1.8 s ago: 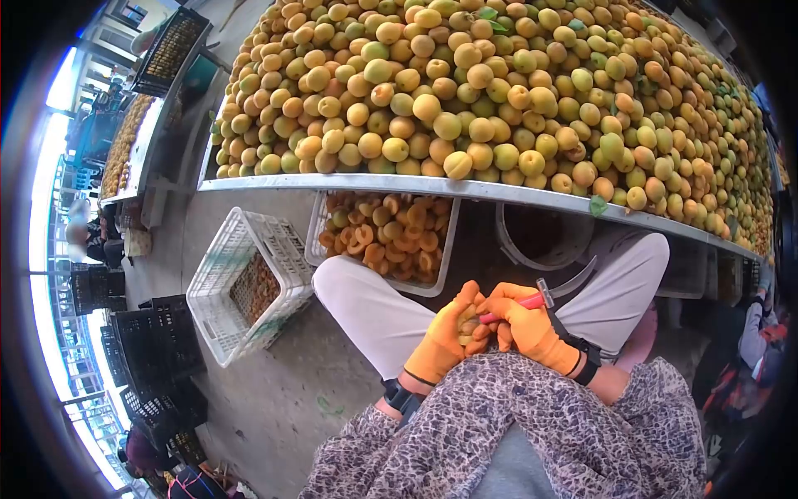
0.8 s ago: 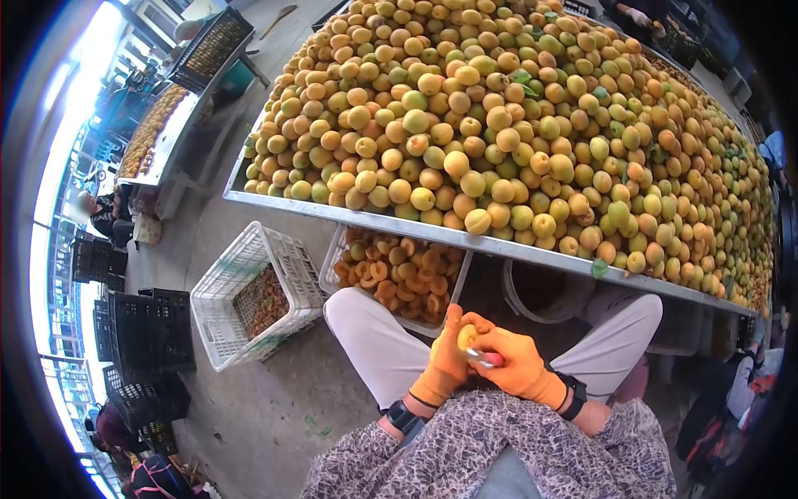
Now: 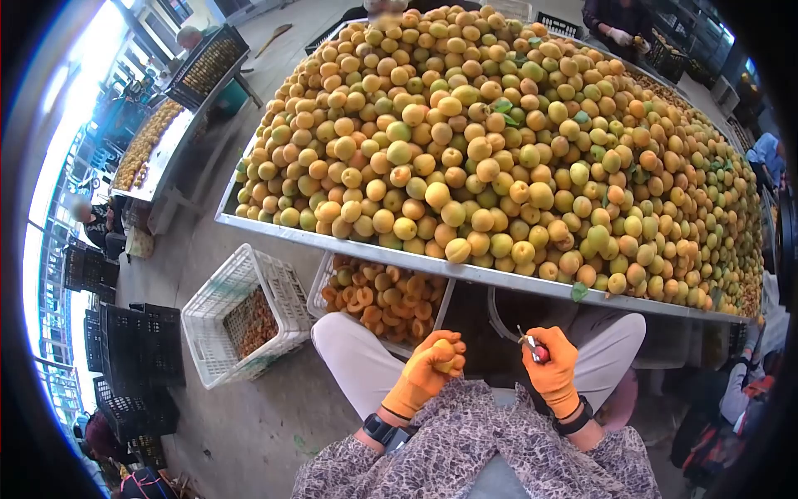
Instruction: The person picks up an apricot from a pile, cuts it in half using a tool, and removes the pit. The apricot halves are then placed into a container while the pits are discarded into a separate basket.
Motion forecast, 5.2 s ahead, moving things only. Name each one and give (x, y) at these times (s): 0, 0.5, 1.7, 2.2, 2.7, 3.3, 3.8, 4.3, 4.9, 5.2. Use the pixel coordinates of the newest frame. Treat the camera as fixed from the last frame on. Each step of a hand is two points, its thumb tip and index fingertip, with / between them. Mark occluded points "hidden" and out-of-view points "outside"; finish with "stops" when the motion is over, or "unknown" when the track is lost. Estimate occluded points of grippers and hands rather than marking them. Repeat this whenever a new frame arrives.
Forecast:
red-handled curved knife: (532, 346) (574, 324) (619, 335) (616, 301) (542, 328) (513, 350) (520, 333) (598, 324) (581, 344) (552, 358)
yellow-orange apricot: hidden hidden (485, 80) (542, 121) (508, 321) (494, 343) (500, 335) (520, 316) (533, 314) (517, 319)
left hand: (445, 347)/(455, 338) (353, 257)/(327, 251) (504, 97)/(498, 85) (536, 120)/(542, 107) (522, 341)/(522, 300) (512, 355)/(506, 327) (510, 344)/(507, 321) (535, 338)/(533, 309) (527, 324)/(540, 280) (490, 335)/(524, 287)
right hand: (532, 347)/(533, 331) (556, 327)/(560, 319) (603, 332)/(598, 333) (618, 311)/(604, 310) (554, 343)/(534, 348) (516, 362)/(518, 362) (520, 341)/(517, 351) (598, 329)/(597, 334) (585, 361)/(567, 368) (558, 375)/(540, 385)

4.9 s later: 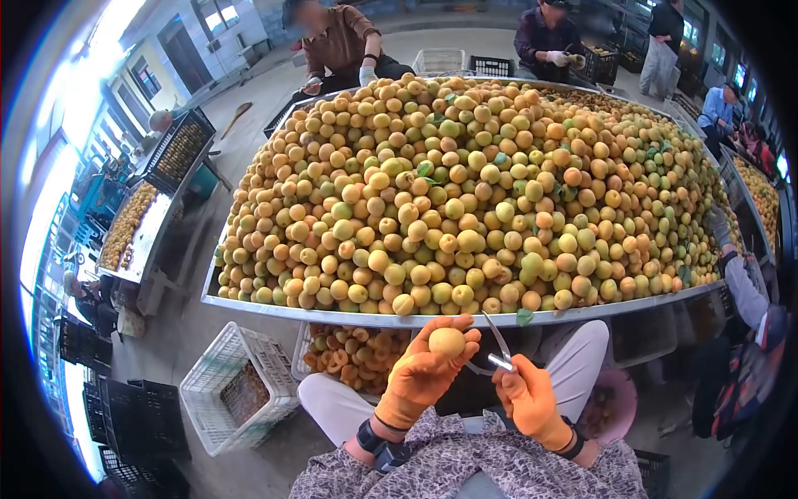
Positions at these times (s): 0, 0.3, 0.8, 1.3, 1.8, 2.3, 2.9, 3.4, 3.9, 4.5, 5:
red-handled curved knife: (503, 361) (473, 376) (456, 383) (461, 403) (480, 415) (478, 413) (488, 393) (466, 391) (447, 364) (435, 367) (435, 351)
yellow-orange apricot: (446, 343) (431, 349) (424, 361) (422, 388) (441, 407) (439, 410) (445, 395) (425, 379) (431, 371) (428, 371) (369, 384)
left hand: (439, 351)/(451, 315) (412, 364)/(433, 323) (409, 386)/(425, 338) (408, 397)/(430, 367) (424, 420)/(466, 363) (417, 447)/(470, 371) (450, 424)/(475, 371) (427, 396)/(434, 364) (412, 354)/(451, 332) (415, 352)/(427, 335) (344, 367)/(376, 357)
right hand: (505, 374)/(498, 383) (477, 388)/(472, 401) (456, 395)/(456, 407) (452, 413)/(450, 373) (461, 420)/(447, 403) (460, 418)/(446, 396) (466, 401)/(453, 388) (464, 404)/(479, 399) (434, 393)/(428, 347) (418, 387)/(422, 356) (423, 371)/(405, 357)

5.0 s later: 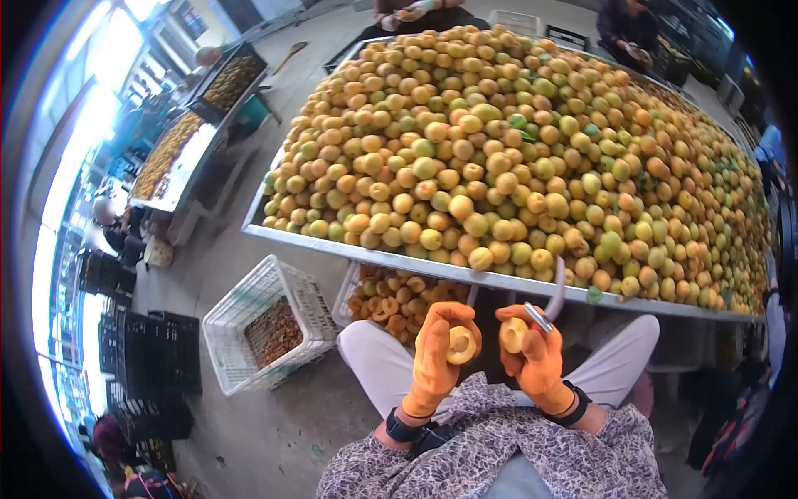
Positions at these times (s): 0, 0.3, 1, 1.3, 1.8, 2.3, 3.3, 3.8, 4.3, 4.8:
red-handled curved knife: (541, 316) (442, 340) (470, 348) (477, 342) (494, 341) (483, 362) (498, 373) (610, 333) (622, 347) (579, 316)
yellow-orange apricot: (460, 344) (416, 343) (451, 358) (462, 354) (468, 350) (468, 354) (470, 353) hidden hidden hidden
yellow-orange apricot: hidden hidden hidden hidden hidden hidden hidden hidden (500, 163) (538, 289)
left hand: (438, 322)/(467, 313) (396, 324)/(425, 323) (438, 325)/(459, 341) (451, 323)/(471, 341) (445, 313)/(482, 336) (453, 318)/(470, 341) (456, 318)/(471, 338) (452, 246)/(444, 231) (510, 194)/(510, 169) (530, 293)/(546, 261)
right hand: (529, 337)/(502, 317) (423, 366)/(419, 313) (452, 372)/(453, 332) (464, 369)/(465, 338) (471, 362)/(474, 331) (483, 364)/(473, 341) (498, 380)/(501, 361) (594, 336)/(606, 319) (608, 353)/(612, 343) (591, 333)/(569, 342)

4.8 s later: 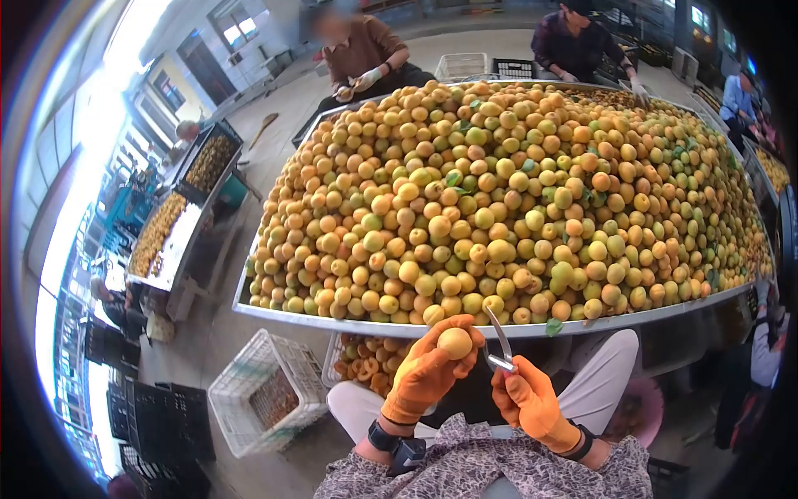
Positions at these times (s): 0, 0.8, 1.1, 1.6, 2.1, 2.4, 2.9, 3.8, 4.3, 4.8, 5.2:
red-handled curved knife: (501, 361) (463, 383) (456, 380) (457, 383) (456, 376) (479, 376) (492, 385) (478, 391) (477, 399) (487, 416) (493, 419)
yellow-orange apricot: (455, 343) (414, 362) (430, 368) (428, 375) (428, 375) (436, 358) (448, 358) (451, 368) (449, 382) (452, 405) (452, 417)
left hand: (441, 349)/(466, 316) (398, 374)/(420, 338) (413, 374)/(430, 342) (414, 379)/(444, 354) (418, 374)/(442, 355) (431, 362)/(449, 343) (425, 359)/(455, 336) (437, 380)/(460, 341) (441, 394)/(461, 354) (436, 432)/(481, 369) (453, 441)/(475, 399)
right hand: (511, 376)/(499, 384) (470, 395)/(461, 406) (465, 391)/(456, 404) (462, 397)/(449, 396) (455, 382)/(448, 390) (490, 380)/(500, 408) (498, 395)/(498, 414) (483, 405)/(463, 400) (468, 412)/(462, 401) (478, 424)/(459, 403) (487, 432)/(488, 424)

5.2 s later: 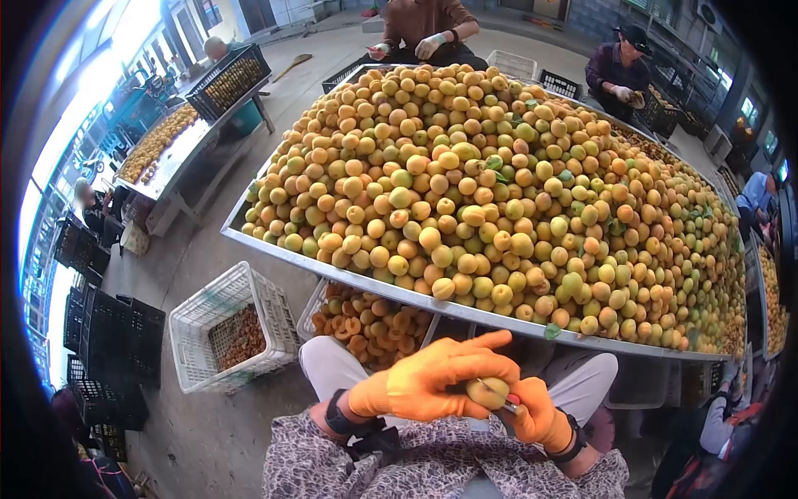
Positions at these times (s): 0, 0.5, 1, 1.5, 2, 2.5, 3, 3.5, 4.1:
red-handled curved knife: (509, 403) (508, 402) (507, 400) (503, 391) (502, 361) (480, 368) (427, 325) (406, 369) (423, 385)
yellow-orange apricot: (487, 392) (490, 383) (483, 382) (475, 370) (471, 359) (471, 369) (381, 356) (397, 376) (413, 393)
left hand: (483, 418)/(515, 376) (487, 420)/(516, 360) (487, 414)/(506, 361) (477, 394)/(496, 352) (459, 340)/(493, 327) (478, 356)/(489, 339) (359, 331)/(394, 346) (390, 371)/(397, 348) (414, 377)/(423, 362)
right hand: (507, 414)/(498, 409) (504, 413)/(489, 400) (504, 404)/(499, 404) (507, 398)/(510, 400) (478, 383)/(489, 344) (463, 381)/(471, 353) (412, 346)/(422, 310) (398, 397)/(395, 354) (412, 401)/(415, 364)

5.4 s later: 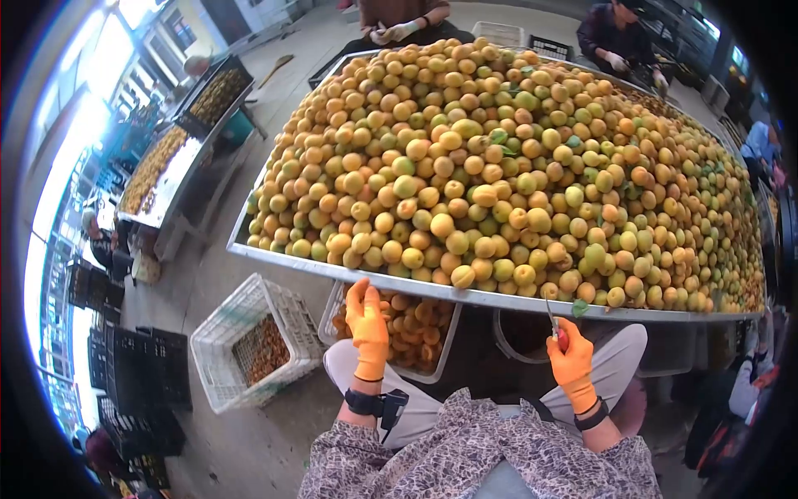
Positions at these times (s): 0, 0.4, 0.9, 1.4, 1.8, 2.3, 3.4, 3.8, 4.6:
red-handled curved knife: (556, 331) (559, 339) (528, 332) (510, 352) (511, 358) (565, 350) (521, 378) (512, 384) (537, 409)
yellow apricot: (441, 226) (442, 218) (481, 309) (488, 339) (490, 346) (467, 314) (488, 353) (495, 366) (514, 407)
left hand: (373, 291)/(369, 282) (436, 238)/(454, 212) (458, 300)/(495, 288) (476, 335)/(498, 322) (481, 340)/(493, 330) (476, 315)/(480, 297) (471, 376)/(498, 318) (475, 388)/(515, 332) (507, 442)/(541, 374)
right hand: (553, 337)/(556, 322) (554, 349)/(557, 336) (546, 346)/(523, 364) (514, 366)/(507, 371) (504, 370)/(502, 373) (573, 354)/(573, 385) (531, 392)/(522, 405) (517, 399)/(517, 406) (532, 411)/(512, 398)

